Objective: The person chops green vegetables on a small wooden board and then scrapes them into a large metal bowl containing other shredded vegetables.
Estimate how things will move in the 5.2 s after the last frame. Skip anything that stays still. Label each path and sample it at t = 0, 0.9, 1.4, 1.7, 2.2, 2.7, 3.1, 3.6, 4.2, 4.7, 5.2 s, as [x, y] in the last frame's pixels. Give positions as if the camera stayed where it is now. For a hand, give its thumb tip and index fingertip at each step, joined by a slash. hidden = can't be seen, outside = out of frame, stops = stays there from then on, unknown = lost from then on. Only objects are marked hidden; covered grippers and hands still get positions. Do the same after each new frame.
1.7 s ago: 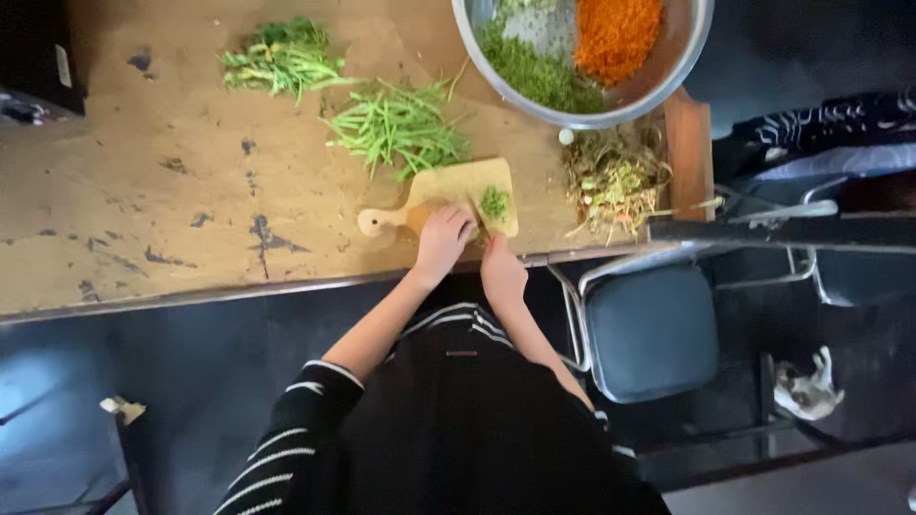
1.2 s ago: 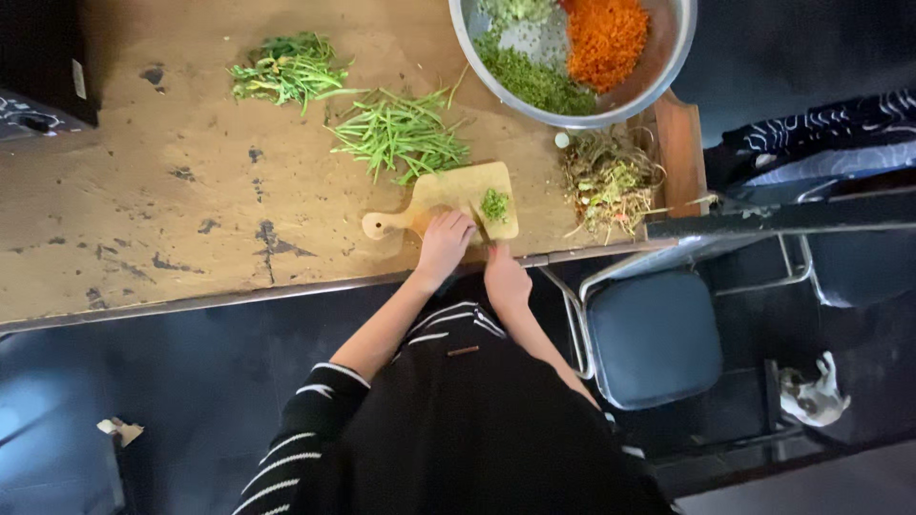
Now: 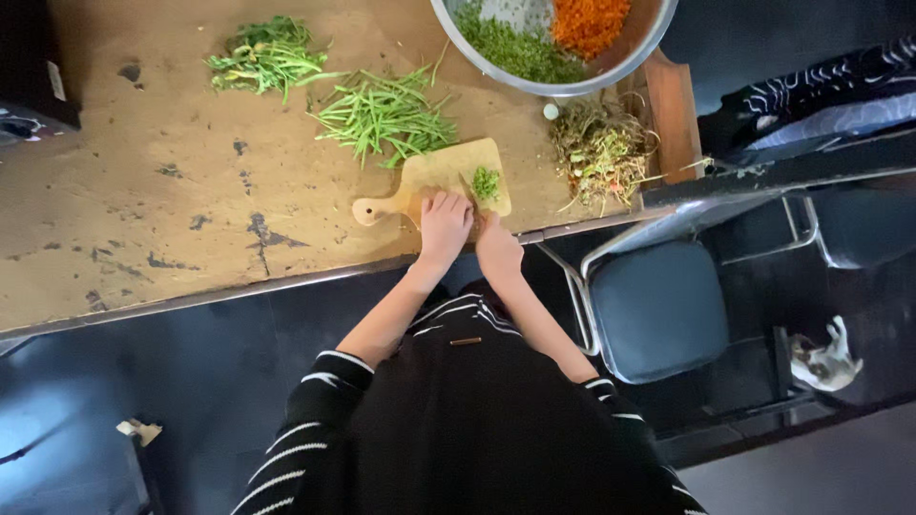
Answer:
small knife with pink handle: [475, 206] [476, 219] [480, 224] [472, 204] [482, 221] [487, 225] [475, 200] [475, 205] [481, 222] [482, 217] [471, 204]

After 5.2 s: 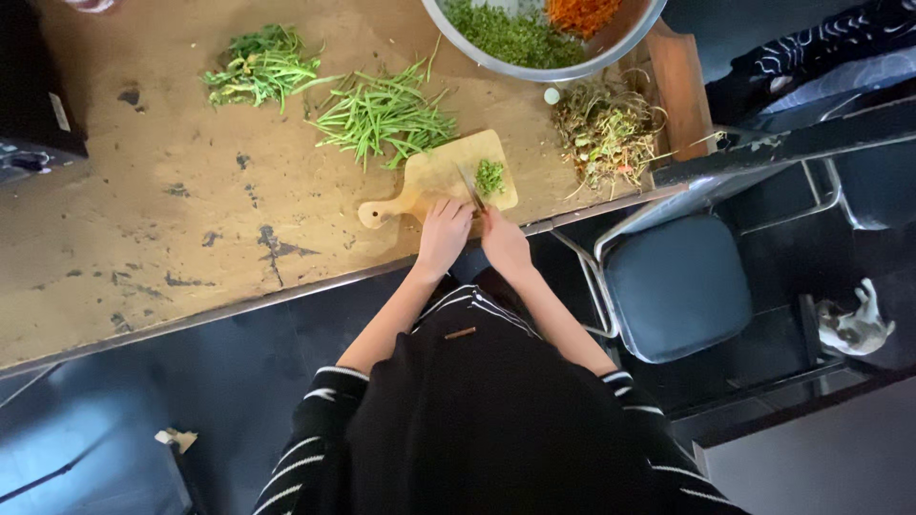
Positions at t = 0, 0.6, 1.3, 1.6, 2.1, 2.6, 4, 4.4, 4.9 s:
small knife with pink handle: [477, 199] [480, 206] [493, 215] [483, 212] stops
right hand: [487, 217]/[491, 211] [489, 225]/[497, 225] [500, 231]/[504, 210] [497, 242]/[489, 214] [497, 241]/[490, 214] [498, 236]/[491, 211] [504, 243]/[490, 215] [498, 238]/[492, 212] [498, 237]/[492, 210]

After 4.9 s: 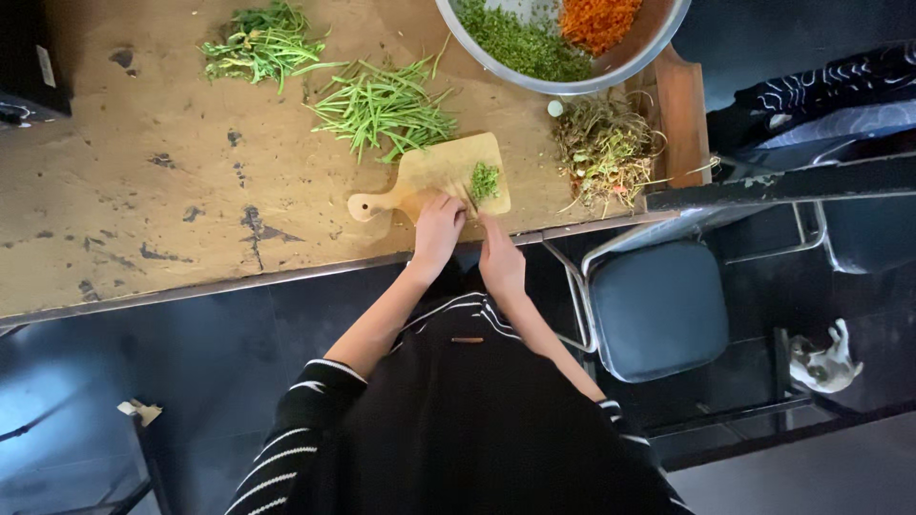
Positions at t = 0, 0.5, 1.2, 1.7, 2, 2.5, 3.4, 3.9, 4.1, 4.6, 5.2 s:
small knife with pink handle: [477, 212] [475, 207] [508, 209] [524, 227] [521, 214] [568, 136] [589, 6] [544, 135] [488, 174] [474, 197] [495, 191]
small wooden cutting board: [445, 179] [445, 179] [445, 179] [438, 199] [436, 211] [433, 86] outside [439, 178] stops
small heap of chopped greens: [484, 180] [484, 180] [484, 180] [477, 193] [476, 204] [489, 80] hidden hidden hidden hidden hidden
left hand: [463, 214]/[461, 210] [461, 214]/[459, 209] [457, 208]/[460, 198] [395, 228]/[376, 201] [389, 241]/[378, 222] [361, 131]/[345, 104] [392, 19]/outside [386, 214]/[376, 196] [394, 204]/[382, 183] [383, 171]/[374, 163] [353, 175]/[356, 165]
right hand: [486, 239]/[484, 211] [482, 225]/[479, 204] [510, 226]/[518, 217] [523, 243]/[534, 232] [519, 230]/[526, 220] [573, 152]/[577, 160] [599, 12]/[606, 7] [545, 138]/[543, 128] [499, 193]/[500, 182] [479, 216]/[482, 208] [497, 203]/[507, 203]

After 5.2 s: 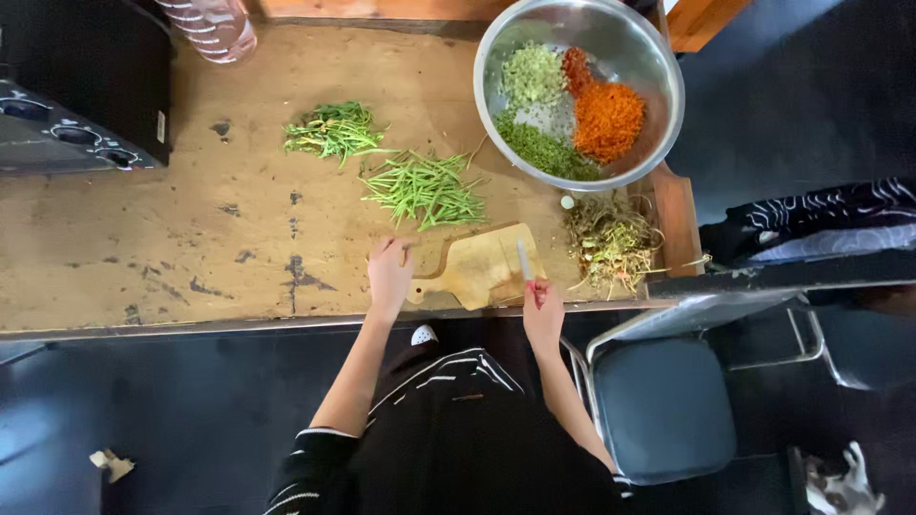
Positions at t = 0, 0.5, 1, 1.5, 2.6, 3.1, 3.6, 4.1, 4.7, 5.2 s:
small knife with pink handle: [528, 275] [520, 284] [518, 286] [515, 291] [506, 274] [504, 273] [498, 272] [498, 274] stops
left hand: [408, 249]/[413, 241] [431, 257]/[434, 244] [502, 278]/[497, 276] [500, 283]/[500, 279] [504, 278]/[503, 278] [501, 282]/[499, 280] stops
right hand: [530, 285]/[538, 287] [524, 298]/[528, 296] [521, 302]/[522, 304] [516, 307]/[517, 300] [514, 294]/[518, 296] [512, 296]/[515, 295] [508, 295]/[512, 291] [506, 293]/[513, 297] stops

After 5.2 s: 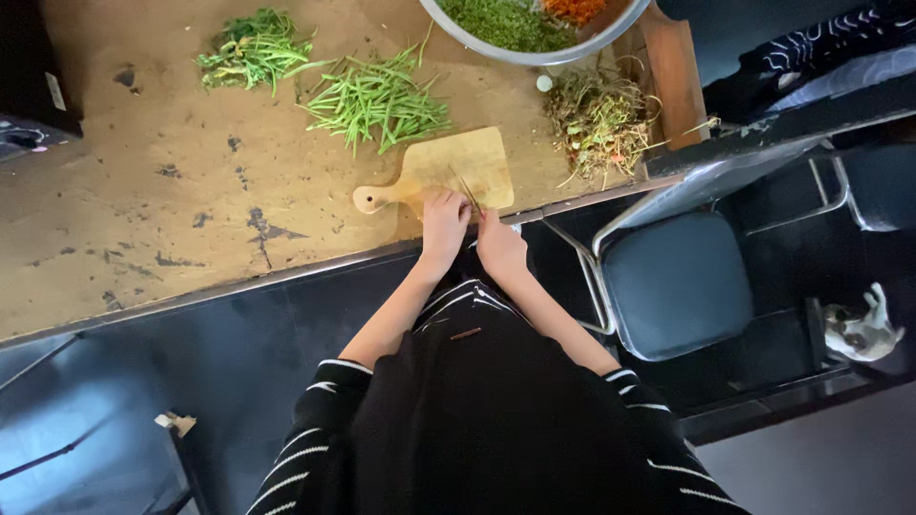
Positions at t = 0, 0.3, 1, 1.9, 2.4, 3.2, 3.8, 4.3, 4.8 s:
small knife with pink handle: [474, 202] [473, 194] [517, 200] [520, 195] [511, 216] [483, 210] [475, 204] [484, 217] [480, 212]
left hand: [469, 208]/[466, 205] [468, 207]/[464, 206] [680, 458]/[728, 390] [698, 426]/[735, 403] [474, 200]/[481, 187] [466, 206]/[465, 202] stops
right hand: [482, 217]/[491, 221] [483, 212]/[492, 214] [514, 215]/[520, 218] [516, 213]/[521, 221] [512, 229]/[517, 235] [490, 229]/[500, 230] [485, 222]/[493, 220] [487, 231]/[497, 237] [486, 230]/[495, 230]

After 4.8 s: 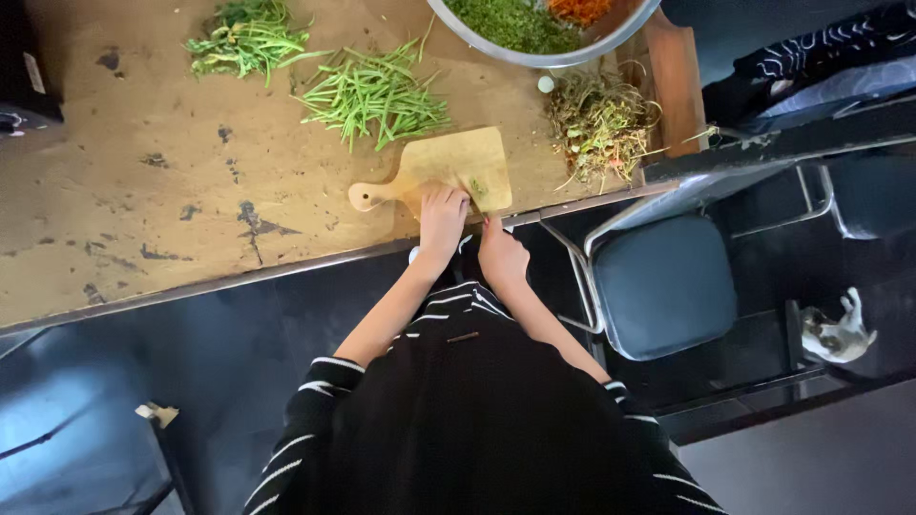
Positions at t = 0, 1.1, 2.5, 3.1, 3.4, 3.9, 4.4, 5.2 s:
left hand: [467, 204]/[466, 200] [467, 205]/[464, 201] [462, 207]/[459, 206] [462, 201]/[457, 197] [445, 199]/[449, 189] [389, 140]/[382, 135] [410, 170]/[411, 164] [460, 208]/[457, 198]
right hand: [485, 227]/[493, 228] [482, 218]/[491, 219] [475, 213]/[484, 216] [482, 223]/[491, 227] [477, 236]/[482, 236] [492, 231]/[491, 239] [492, 238]/[488, 248] [485, 230]/[495, 235]

